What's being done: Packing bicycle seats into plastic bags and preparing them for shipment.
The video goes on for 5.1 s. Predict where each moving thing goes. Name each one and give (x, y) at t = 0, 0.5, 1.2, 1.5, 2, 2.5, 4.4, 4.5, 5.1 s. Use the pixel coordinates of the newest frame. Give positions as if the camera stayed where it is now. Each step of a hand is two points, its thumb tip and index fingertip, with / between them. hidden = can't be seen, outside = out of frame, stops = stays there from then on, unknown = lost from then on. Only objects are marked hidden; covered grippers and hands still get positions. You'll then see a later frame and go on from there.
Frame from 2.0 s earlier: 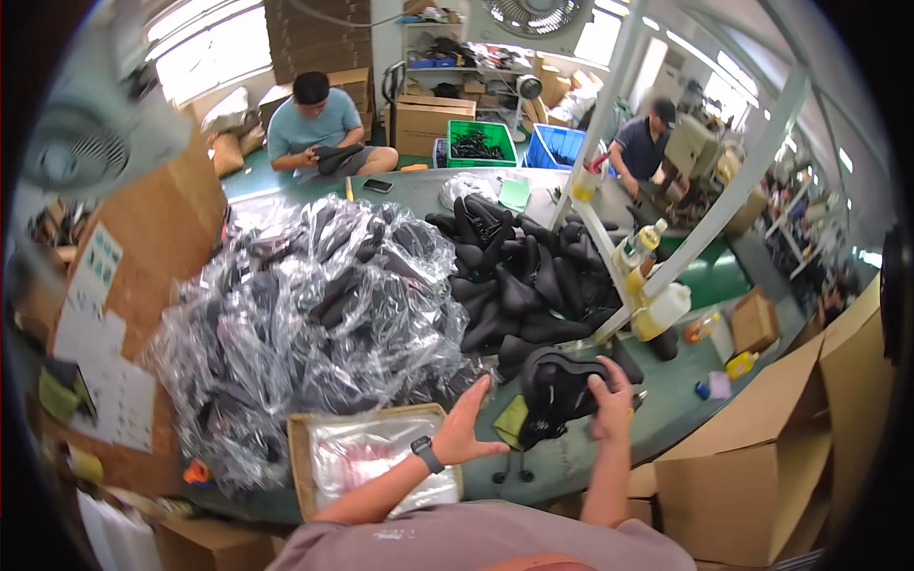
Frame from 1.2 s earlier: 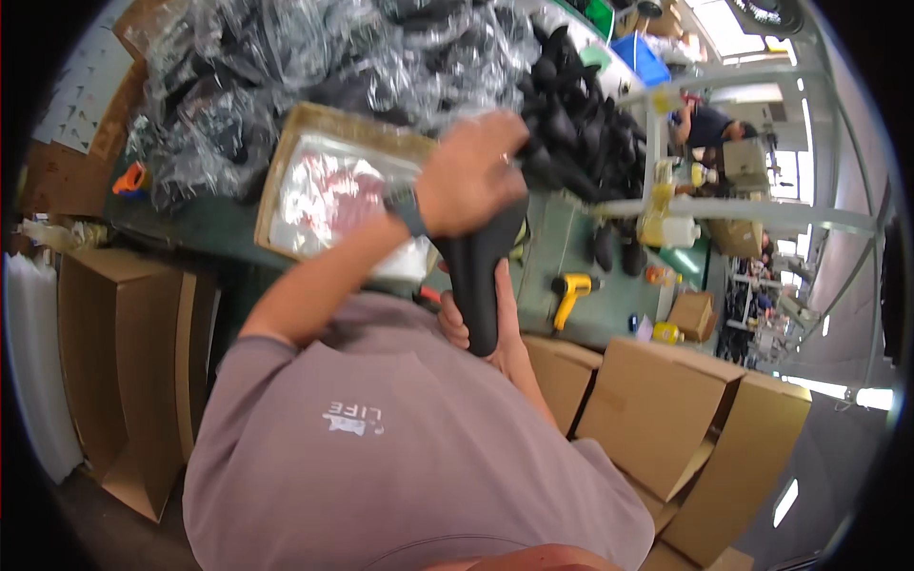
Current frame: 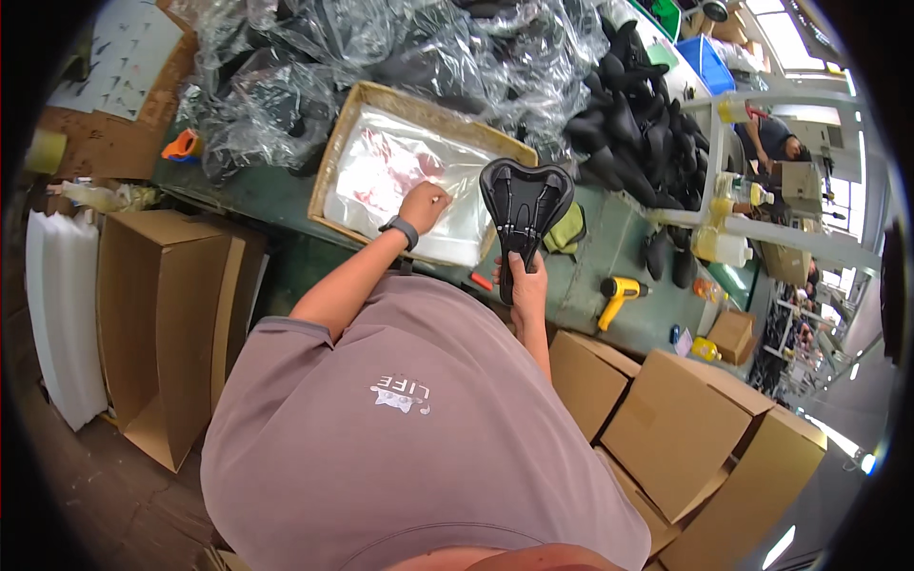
black bicycle seat: (523, 214) (474, 159) (547, 139) outside hidden hidden hidden hidden hidden
black bicycle seat: (637, 177) (637, 177) (637, 177) (637, 177) (637, 177) (629, 174) (581, 269) (584, 272) (550, 270)
clear plastic bag: (407, 178) (402, 181) (545, 143) (406, 41) hidden hidden hidden hidden hidden
left hand: (449, 196)/(443, 201) (352, 183)/(365, 179) (441, 245)/(448, 185) (420, 23)/(414, 15) (499, 162)/(509, 134) (426, 220)/(434, 200) (491, 190)/(482, 192) (480, 197)/(468, 197) (474, 189)/(468, 186)
right hand: (510, 250)/(511, 248) (479, 197)/(462, 198) (513, 200)/(516, 181) (464, 216)/(459, 187) (593, 215)/(605, 209) (631, 202)/(641, 198) (585, 314)/(541, 311) (585, 322)/(547, 314) (530, 299)/(523, 308)

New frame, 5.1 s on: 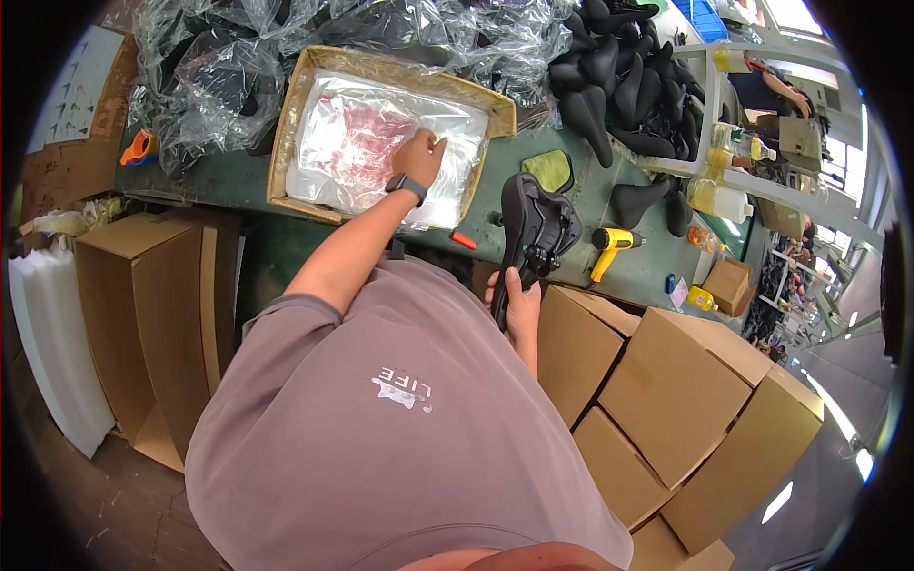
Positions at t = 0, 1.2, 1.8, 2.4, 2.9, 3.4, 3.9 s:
black bicycle seat: (533, 236) (428, 151) (524, 157) (501, 57) outside hidden hidden
black bicycle seat: (586, 117) (586, 117) (586, 117) (586, 117) (586, 117) (580, 115) (563, 176)
clear plastic bag: (386, 147) (324, 196) (375, 171) (491, 45) outside hidden hidden
left hand: (445, 146)/(438, 143) (343, 209)/(346, 206) (300, 152)/(315, 146) (440, 174)/(430, 144) outside (497, 119)/(505, 99) (562, 170)/(566, 120)
right hand: (512, 266)/(506, 275) (435, 213)/(419, 178) (503, 219)/(480, 199) (456, 153)/(477, 102) (556, 145)/(581, 132) (583, 153)/(600, 145) (561, 239)/(602, 208)

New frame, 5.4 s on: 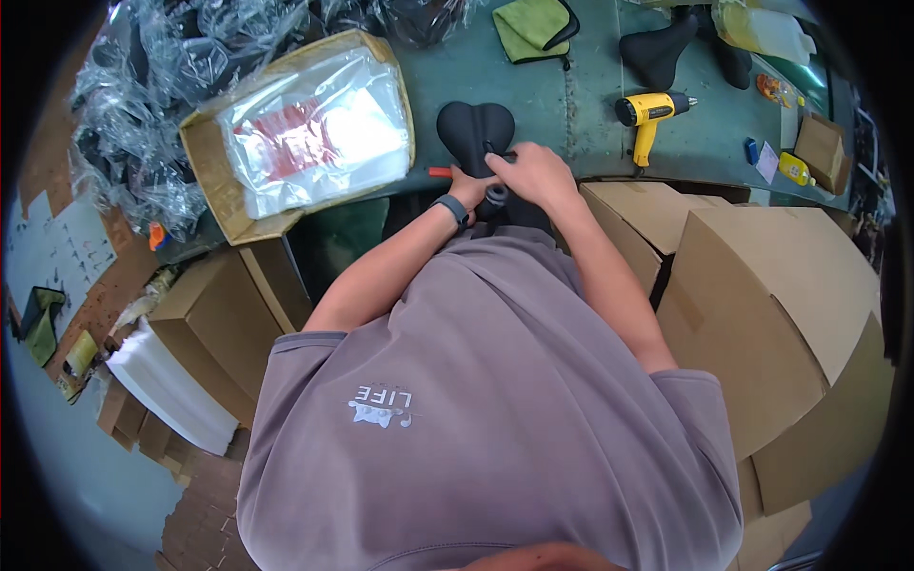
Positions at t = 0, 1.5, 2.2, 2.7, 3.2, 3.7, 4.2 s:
black bicycle seat: (477, 138) (465, 116) (524, 106) (479, 170) (437, 161) (358, 137) (302, 111)
clear plastic bag: hidden hidden (303, 133) (303, 133) (300, 135) (252, 164) (219, 244)
left hand: (499, 168)/(482, 159) (493, 156)/(464, 141) (395, 121)/(385, 124) (383, 123)/(380, 123) (371, 123)/(378, 124) (303, 144)/(308, 139) (251, 337)/(261, 330)
right hand: (496, 157)/(520, 163) (501, 96)/(530, 87) (524, 145)/(526, 138) (476, 211)/(486, 201) (431, 206)/(443, 194) (385, 163)/(370, 120) (321, 136)/(318, 124)

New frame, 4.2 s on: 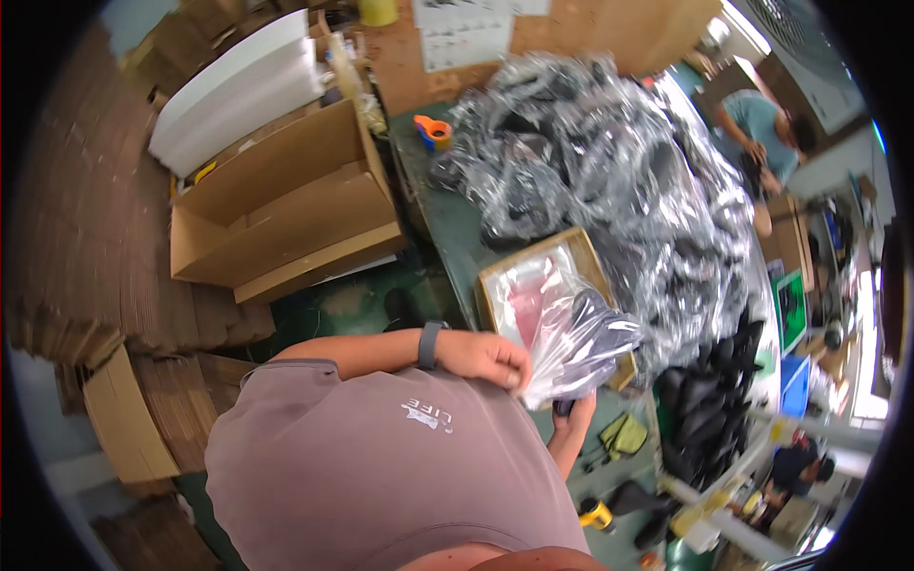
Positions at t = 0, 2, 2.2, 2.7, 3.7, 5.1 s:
white earbud charging case: hidden (332, 116) (329, 127) (306, 133) (270, 124) hidden
white earbud: hidden (340, 79) (346, 79) (303, 130) (268, 127) hidden
left hand: (517, 380)/(518, 386) (341, 122)/(320, 97) (339, 134)/(315, 109) (315, 140)/(303, 116) (272, 129)/(270, 114) (588, 502)/(633, 515)
right hand: (587, 371)/(584, 359) (341, 81)/(341, 78) (345, 84)/(346, 76) (311, 131)/(308, 121) (272, 124)/(268, 107) (581, 423)/(586, 424)

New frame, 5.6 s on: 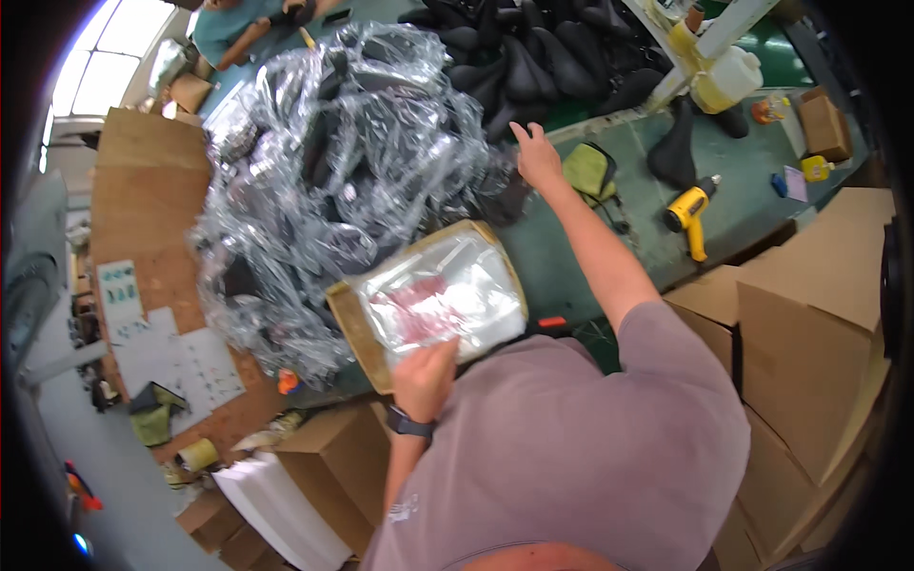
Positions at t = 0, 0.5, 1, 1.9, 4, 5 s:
black bicycle seat: (511, 117) (541, 129) (500, 259) (518, 336) (241, 279) (237, 276)
black bicycle seat: (524, 74) (524, 74) (524, 74) (524, 74) (524, 74) (530, 130)
clear plastic bag: (436, 300) (436, 300) (436, 300) (436, 300) (244, 280) (238, 279)
left hand: (450, 357)/(455, 343) (478, 320)/(477, 306) (546, 384)/(549, 351) (466, 262)/(474, 258) (228, 302)/(227, 301) (477, 305)/(479, 292)
right hand: (521, 156)/(514, 130) (559, 120)/(563, 110) (554, 285)/(522, 311) (542, 380)/(491, 407) (510, 299)/(511, 270) (538, 127)/(558, 118)

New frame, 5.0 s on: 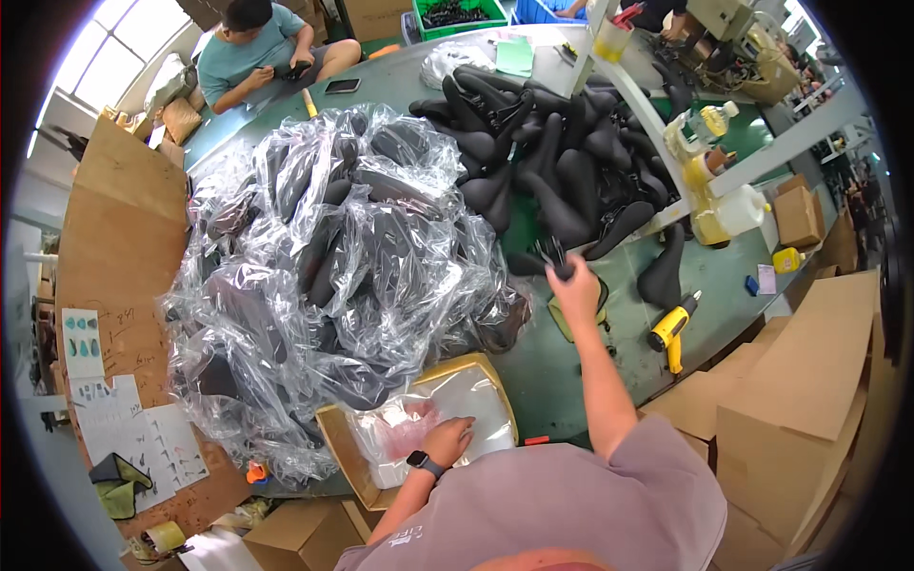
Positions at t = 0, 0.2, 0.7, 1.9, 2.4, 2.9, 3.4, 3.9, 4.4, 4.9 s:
black bicycle seat: (540, 261) (585, 343) (500, 471) (517, 527) (539, 512) (452, 446) (417, 482) (456, 507) (481, 505) (441, 463)
clear plastic bag: (426, 421) (426, 421) (426, 421) (426, 421) (426, 421) (392, 449) (374, 474) (382, 481) (411, 512) (440, 480)
left hand: (473, 434)/(474, 420) (476, 443)/(479, 429) (566, 541)/(580, 524) (502, 462)/(506, 448) (484, 399)/(480, 397) (432, 446)/(433, 444) (395, 487)/(404, 483) (432, 506)/(426, 506) (346, 502)/(347, 498) (434, 543)/(445, 527)
right hand: (551, 262)/(570, 253) (584, 379)/(612, 360) (568, 465)/(518, 465) (564, 535)/(515, 538) (545, 525)/(551, 512) (468, 467)/(464, 445) (438, 499)/(433, 478) (483, 529)/(481, 501) (508, 516)/(490, 499) (463, 493)/(464, 461)

